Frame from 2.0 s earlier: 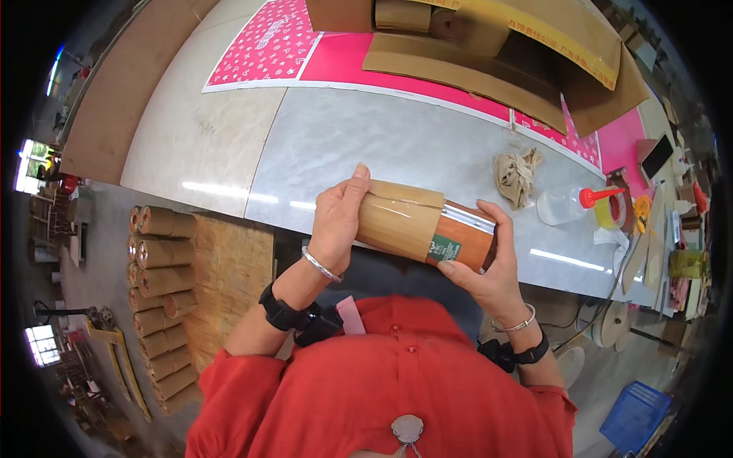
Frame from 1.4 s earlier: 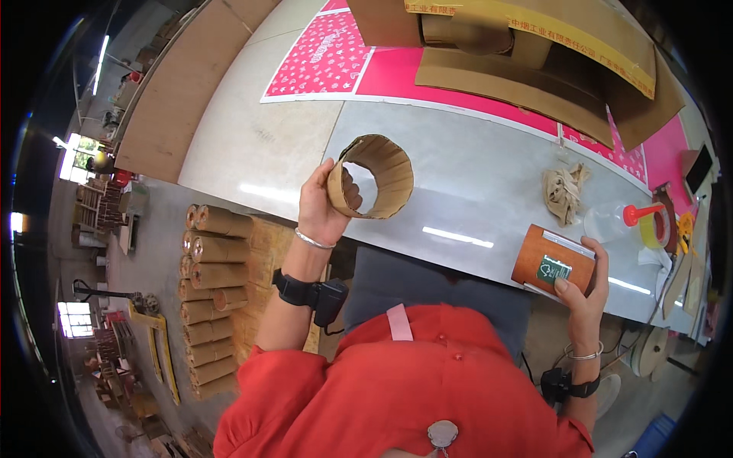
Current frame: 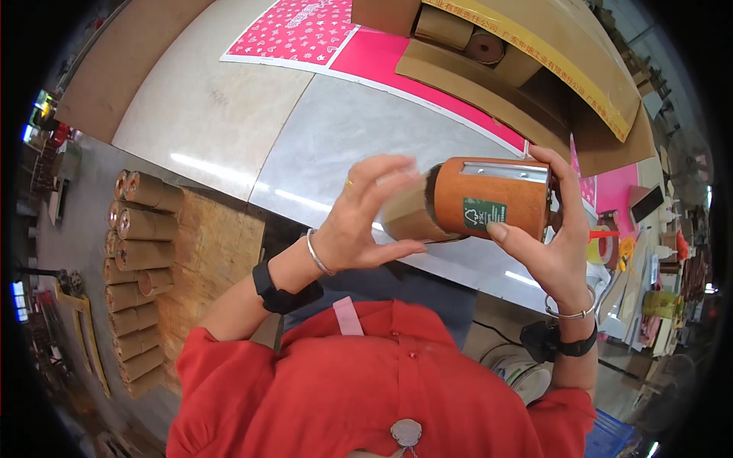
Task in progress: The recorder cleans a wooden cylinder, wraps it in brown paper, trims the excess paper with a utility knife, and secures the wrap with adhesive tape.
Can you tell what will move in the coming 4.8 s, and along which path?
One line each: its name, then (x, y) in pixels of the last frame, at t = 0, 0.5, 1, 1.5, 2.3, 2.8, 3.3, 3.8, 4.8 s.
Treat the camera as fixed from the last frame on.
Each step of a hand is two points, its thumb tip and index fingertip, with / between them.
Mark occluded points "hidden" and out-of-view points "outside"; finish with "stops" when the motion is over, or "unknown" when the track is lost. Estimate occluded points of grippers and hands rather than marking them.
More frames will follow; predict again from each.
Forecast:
wooden cylinder with metal strips: (493, 199) (498, 218) (490, 217) (469, 206) (459, 202) (499, 210) (495, 254) (487, 246) (494, 248)
brown paper sleeve: (410, 213) (430, 217) (428, 220) (423, 220) (421, 222) (429, 212) (426, 221) (410, 218) (401, 216)
left hand: (417, 248)/(420, 184) (433, 258)/(432, 179) (434, 260)/(430, 183) (437, 262)/(432, 176) (437, 263)/(429, 180) (417, 252)/(400, 184) (407, 229)/(411, 206) (404, 249)/(409, 209) (397, 247)/(408, 206)
right hand: (493, 227)/(533, 151) (502, 245)/(536, 165) (493, 242)/(525, 159) (475, 230)/(493, 140) (458, 218)/(479, 138) (498, 220)/(536, 158) (507, 253)/(517, 226) (507, 240)/(500, 225) (512, 244)/(506, 231)

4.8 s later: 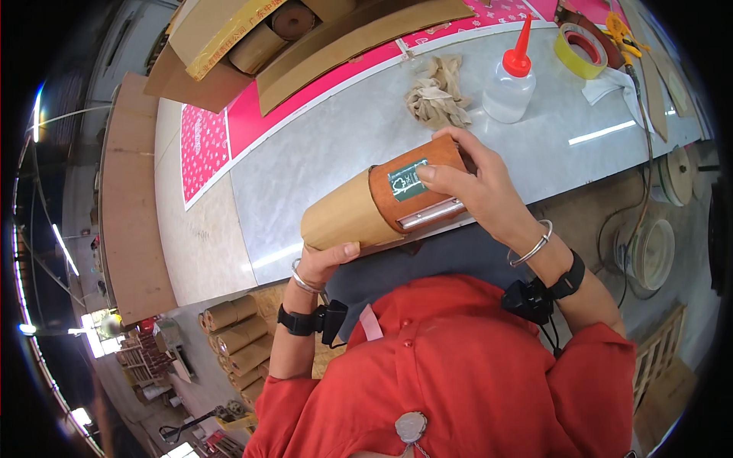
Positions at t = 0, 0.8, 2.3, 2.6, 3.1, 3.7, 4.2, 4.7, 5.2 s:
wooden cylinder with metal strips: (417, 185) (302, 223) (342, 201) (347, 204) (351, 206) (340, 213) (320, 259) (332, 265) (335, 246)
left hand: (350, 249)/(349, 201) (271, 199)/(295, 172) (321, 197)/(321, 167) (326, 198)/(331, 161) (336, 202)/(333, 159) (350, 246)/(315, 170) (351, 292)/(277, 232) (365, 293)/(294, 239) (365, 276)/(299, 212)
right hand: (422, 170)/(429, 152) (302, 228)/(275, 169) (331, 193)/(330, 162) (335, 196)/(341, 166) (349, 205)/(347, 160) (340, 214)/(348, 166) (367, 246)/(365, 207) (378, 253)/(372, 222) (386, 226)/(367, 205)

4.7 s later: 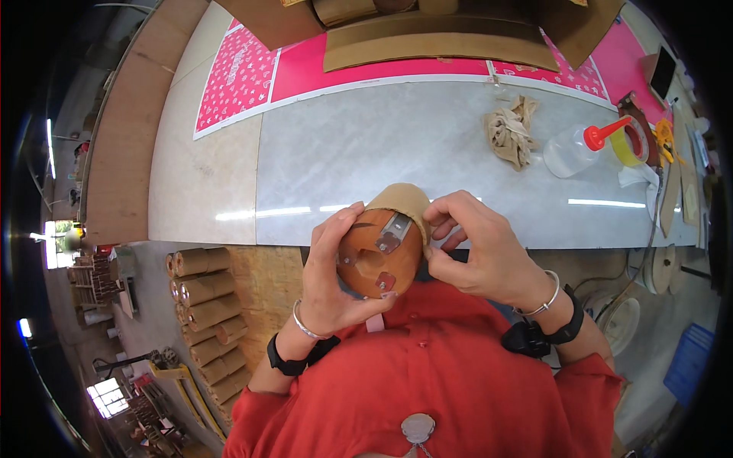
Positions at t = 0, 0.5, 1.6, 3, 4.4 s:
wooden cylinder with metal strips: (378, 250) (389, 232) (386, 224) (395, 216) (479, 232)
brown paper sleeve: (403, 203) (415, 193) (427, 199) hidden (425, 224)
left hand: (393, 286)/(354, 211) (401, 269)/(368, 185) (392, 265)/(370, 174) (382, 210)/(372, 173) (392, 202)/(410, 195)
right hand: (430, 252)/(433, 220) (445, 229)/(439, 203) (435, 219)/(432, 178) (415, 202)/(411, 178) (463, 270)/(491, 198)

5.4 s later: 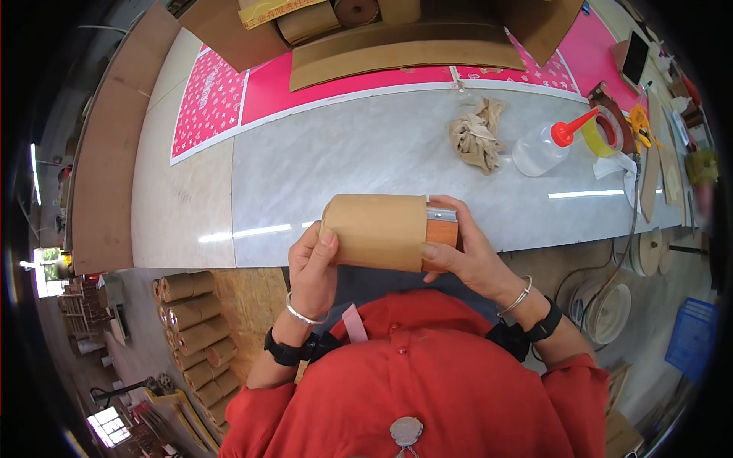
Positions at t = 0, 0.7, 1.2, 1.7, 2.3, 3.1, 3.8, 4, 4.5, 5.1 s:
wooden cylinder with metal strips: (433, 235) (432, 253) (429, 252) (428, 246) (428, 252) (425, 245) (412, 254) (410, 258) (403, 261) (428, 191)
brown paper sleeve: (374, 231) (370, 246) (370, 241) (374, 243) (372, 246) (365, 244) (360, 245) (364, 236) (361, 230) (377, 196)
left hand: (330, 226)/(346, 229) (332, 233)/(346, 223) (343, 245)/(351, 227) (354, 250)/(361, 236) (351, 262)/(355, 246) (353, 254)/(356, 235) (351, 255)/(319, 201) (340, 214)/(332, 186) (341, 198)/(346, 182) (347, 204)/(344, 190)
right hand: (420, 249)/(430, 204) (418, 299)/(433, 212) (418, 293)/(431, 211) (420, 284)/(428, 209) (417, 288)/(426, 215) (416, 286)/(425, 209) (428, 289)/(417, 219) (424, 285)/(414, 216) (413, 288)/(402, 215) (447, 190)/(445, 153)

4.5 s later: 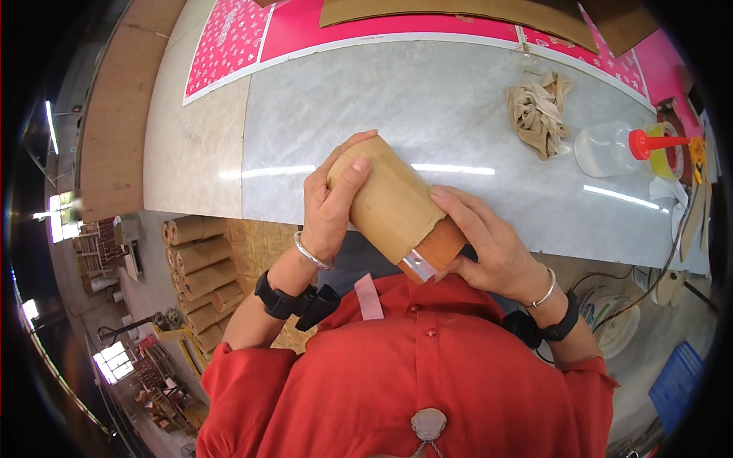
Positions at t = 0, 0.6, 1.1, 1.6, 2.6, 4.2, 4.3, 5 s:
wooden cylinder with metal strips: (428, 243) (472, 164) (514, 158) (465, 197) (417, 223) (434, 195) (436, 195) (436, 204)
brown paper sleeve: (385, 198) (409, 160) (520, 129) (455, 203) (423, 231) (431, 199) (433, 199) (416, 206)
left hand: (364, 157)/(374, 137) (372, 166)/(371, 146) (470, 275)/(440, 179) (457, 279)/(385, 143) (419, 272)/(378, 176) (441, 245)/(407, 152) (442, 244)/(407, 153) (379, 234)/(354, 208)
right hand: (434, 274)/(437, 189) (496, 169)/(499, 123) (537, 153)/(498, 136) (508, 168)/(472, 158) (464, 196)/(455, 183) (448, 149)/(448, 138) (449, 148)/(448, 137) (468, 212)/(514, 211)

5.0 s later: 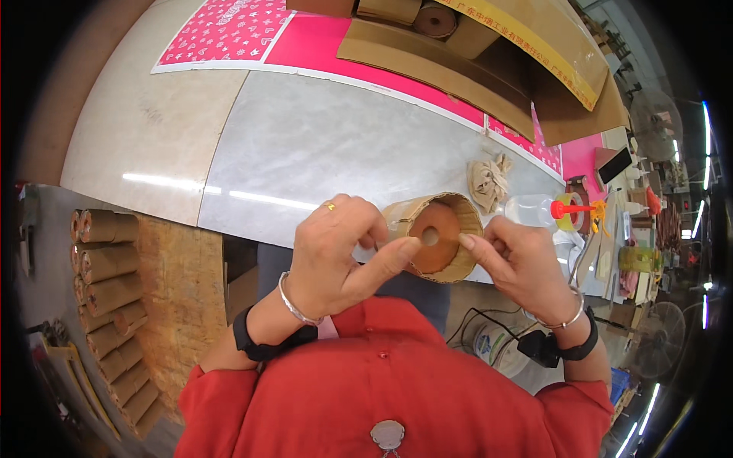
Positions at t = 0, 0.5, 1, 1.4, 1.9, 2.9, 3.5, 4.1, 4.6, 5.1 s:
wooden cylinder with metal strips: (433, 237) (430, 235) (427, 236) (425, 233) (419, 234) (428, 194) (427, 204) (425, 201) (463, 221) (456, 267)
brown paper sleeve: (431, 236) (433, 237) (428, 239) (429, 237) (423, 235) (403, 221) hidden hidden (429, 215) (432, 234)
left hand: (411, 254)/(382, 231) (399, 223)/(385, 236) (399, 225)/(386, 232) (402, 210)/(387, 217) (388, 234)/(381, 214) (422, 175)/(396, 173) (421, 191)/(411, 172) (416, 191)/(408, 170) (432, 254)/(443, 177) (417, 282)/(415, 207)
right hand: (464, 243)/(487, 245) (460, 235)/(476, 251) (455, 238)/(470, 249) (448, 212)/(466, 221) (453, 216)/(459, 218) (463, 183)/(442, 186) (452, 195)/(439, 186) (447, 190)/(438, 183) (456, 241)/(478, 184) (442, 301)/(471, 228)

